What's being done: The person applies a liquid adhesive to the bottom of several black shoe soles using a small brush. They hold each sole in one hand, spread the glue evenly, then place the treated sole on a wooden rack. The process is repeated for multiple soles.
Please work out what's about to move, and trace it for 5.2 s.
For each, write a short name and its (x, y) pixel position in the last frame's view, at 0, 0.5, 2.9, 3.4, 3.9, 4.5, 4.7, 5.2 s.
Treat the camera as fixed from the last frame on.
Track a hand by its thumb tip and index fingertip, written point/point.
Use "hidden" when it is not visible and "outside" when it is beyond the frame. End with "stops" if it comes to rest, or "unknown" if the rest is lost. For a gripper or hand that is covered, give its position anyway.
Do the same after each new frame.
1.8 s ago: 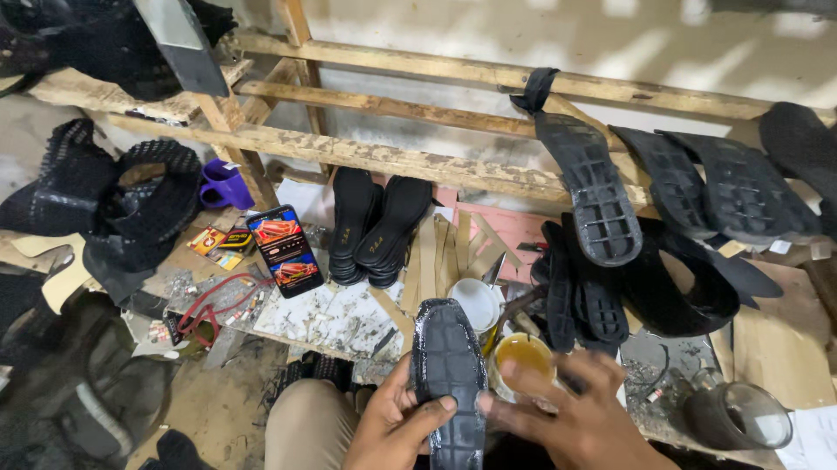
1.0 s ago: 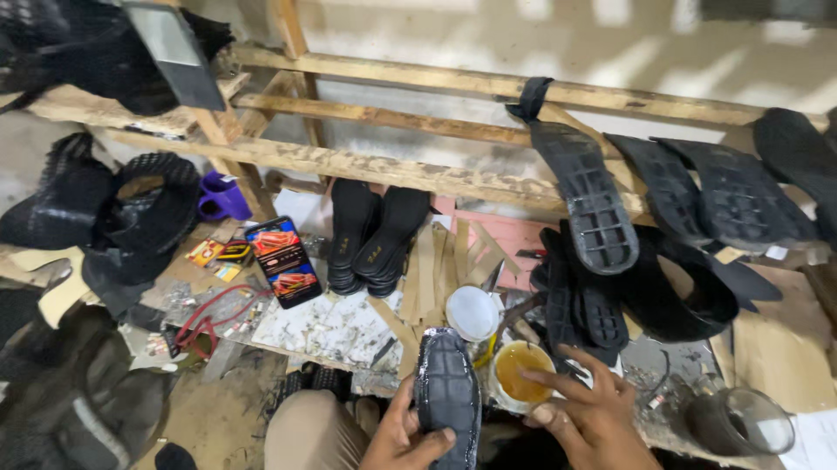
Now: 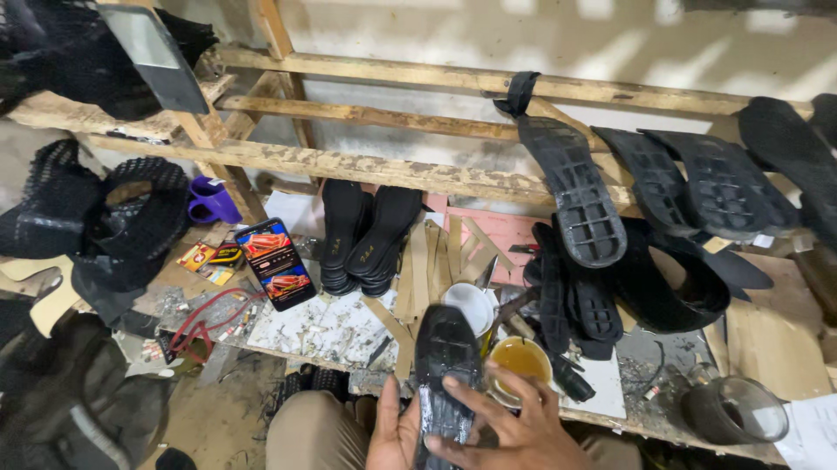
black rubber shoe sole: (447, 392) (441, 391) hidden outside hidden hidden hidden hidden
black rubber shoe sole: (592, 294) (592, 294) (592, 294) (592, 294) (592, 294) (591, 300) (599, 314) (462, 361)
left hand: (387, 381)/(454, 365) (383, 365)/(448, 346) unknown
right hand: (485, 425)/(435, 407) (459, 458)/(447, 425) unknown

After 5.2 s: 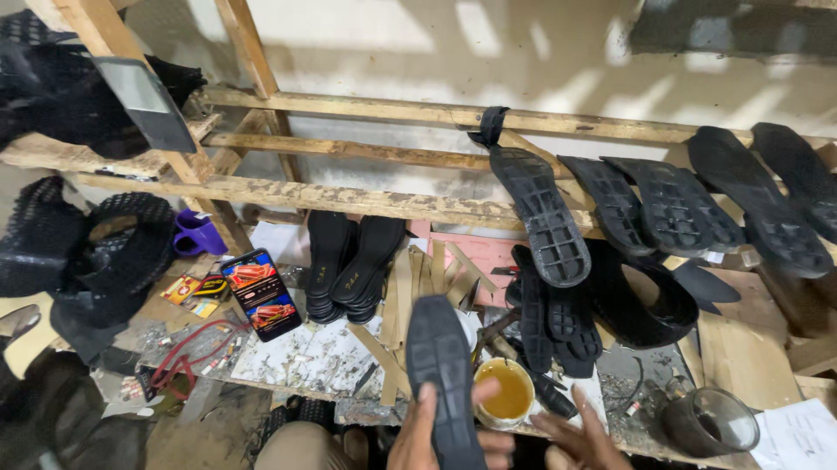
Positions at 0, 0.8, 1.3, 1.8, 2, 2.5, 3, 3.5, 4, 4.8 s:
black rubber shoe sole: (445, 385) (427, 402) (420, 413) (428, 426) (423, 400) (426, 413) (450, 414) (442, 400) (445, 411) (374, 385)
left hand: (420, 387)/(460, 367) (399, 422)/(445, 389) (395, 416)/(424, 391) (421, 433)/(415, 393) (432, 431)/(421, 385) (417, 415)/(421, 383) (441, 419)/(447, 384) (435, 411)/(443, 376) (438, 421)/(437, 375) (419, 410)/(356, 372)
right hand: (539, 422)/(556, 362) (511, 381)/(508, 336) (509, 422)/(502, 369) (516, 408)/(507, 383) (519, 419)/(514, 387) (519, 425)/(522, 407) (496, 441)/(474, 412) (492, 457)/(475, 443) (500, 424)/(467, 410) (471, 451)/(460, 436)

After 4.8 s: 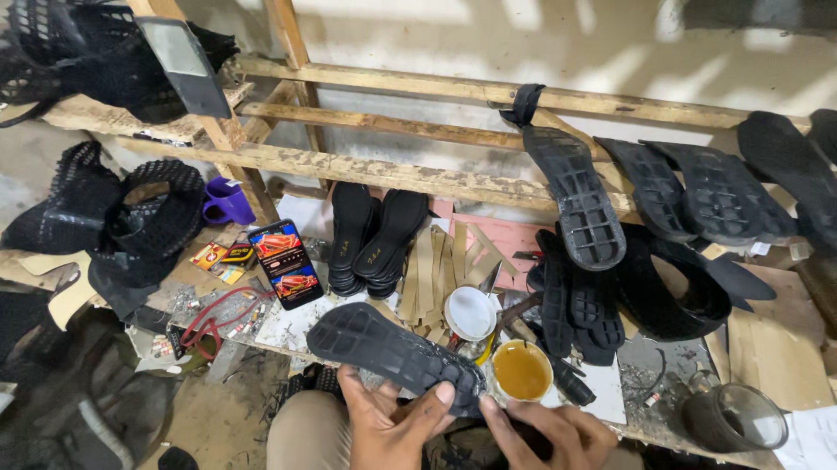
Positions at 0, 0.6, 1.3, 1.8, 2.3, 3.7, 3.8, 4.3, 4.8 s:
black rubber shoe sole: (396, 359) (447, 410) (445, 411) (469, 418) (471, 421) (469, 405) (474, 408) (448, 393) (456, 388)
left hand: (440, 386)/(377, 346) (449, 395)/(406, 339) (446, 435)/(425, 381) (464, 456)/(457, 387) (453, 452)/(458, 387) (461, 449)/(470, 396) (464, 457)/(466, 397) (453, 435)/(438, 373) (465, 448)/(452, 372)
right hand: (490, 430)/(480, 414) (474, 430)/(500, 357) (536, 409)/(536, 382) (536, 424)/(508, 387) (542, 407)/(494, 400) (526, 414)/(493, 398) (524, 416)/(495, 394) (534, 408)/(531, 384) (523, 417)/(493, 402)

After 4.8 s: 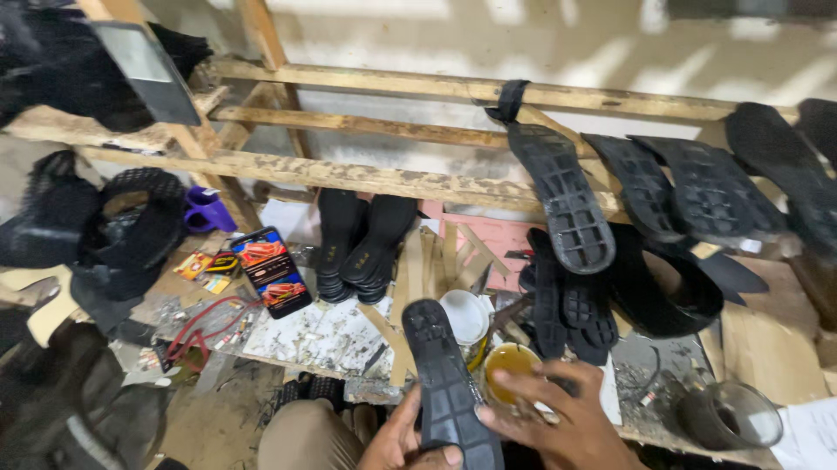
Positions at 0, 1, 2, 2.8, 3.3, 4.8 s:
black rubber shoe sole: (449, 392) (441, 390) (390, 340) (448, 419) (459, 397) (459, 411)
left hand: (458, 453)/(445, 375) (456, 432)/(426, 345) (414, 388)/(377, 332) (442, 409)/(438, 364) (453, 421)/(445, 368) (442, 451)/(438, 370)
right hand: (516, 420)/(485, 406) (520, 407)/(479, 388) (508, 412)/(495, 376) (518, 418)/(477, 409) (509, 408)/(500, 351) (517, 394)/(452, 394)

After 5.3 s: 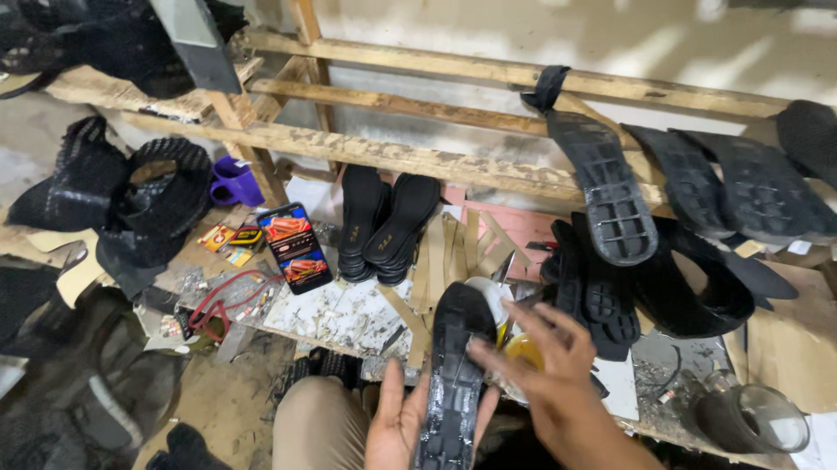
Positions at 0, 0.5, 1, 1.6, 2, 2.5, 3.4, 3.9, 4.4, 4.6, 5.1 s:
black rubber shoe sole: (455, 381) (470, 369) (464, 367) (472, 380) (387, 368) outside outside hidden hidden hidden hidden
black rubber shoe sole: (568, 274) (568, 274) (568, 274) (568, 274) (568, 274) hidden hidden hidden (569, 291) (555, 273) (471, 307)
left hand: (390, 364)/(454, 345) (394, 357)/(469, 336) (390, 357)/(460, 341) (393, 369)/(466, 345) (311, 364)/(368, 323) outside outside (420, 335)/(413, 312) (552, 298)/(534, 263) (534, 245)/(521, 217) (432, 271)/(429, 263)
right hand: (523, 377)/(469, 367) (536, 377)/(493, 356) (494, 426)/(457, 406) (507, 403)/(459, 391) (403, 435)/(378, 431) (408, 358)/(384, 361) unknown

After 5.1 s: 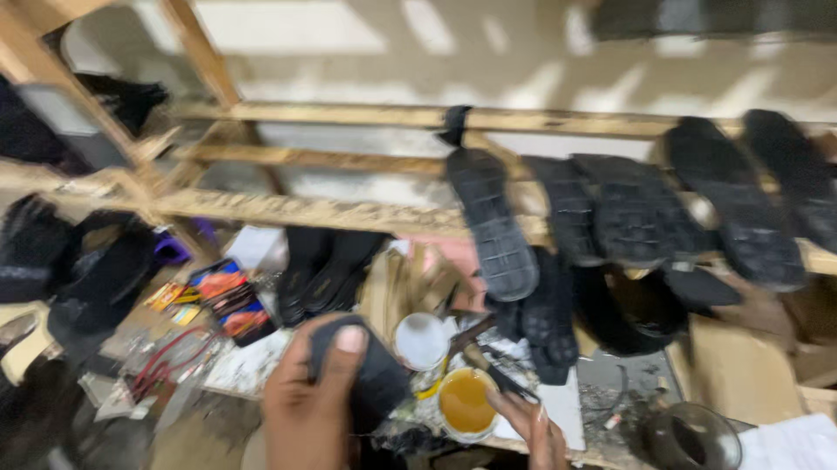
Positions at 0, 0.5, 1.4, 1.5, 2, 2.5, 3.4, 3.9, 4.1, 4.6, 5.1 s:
black rubber shoe sole: (361, 373) (376, 424) (384, 426) (387, 416) (397, 407) (352, 406) (351, 423) (377, 440) (376, 433) (408, 446) (449, 450)
left hand: (348, 331)/(350, 321) (374, 407)/(388, 377) (395, 437)/(407, 407) (400, 442)/(411, 413) (404, 438)/(420, 413) (381, 412)/(361, 387) (372, 429)/(340, 386) (383, 433)/(372, 389) (377, 414)/(370, 388) outside/(404, 442) outside/(448, 442)
right hand: (519, 412)/(498, 382) (481, 448)/(481, 384) (508, 442)/(516, 428) (502, 453)/(497, 437) (453, 438)/(444, 432) (460, 469)/(466, 446) (456, 427)/(429, 401) (447, 447)/(406, 432) (425, 453)/(411, 419) (496, 456)/(505, 423) (473, 459)/(443, 428)

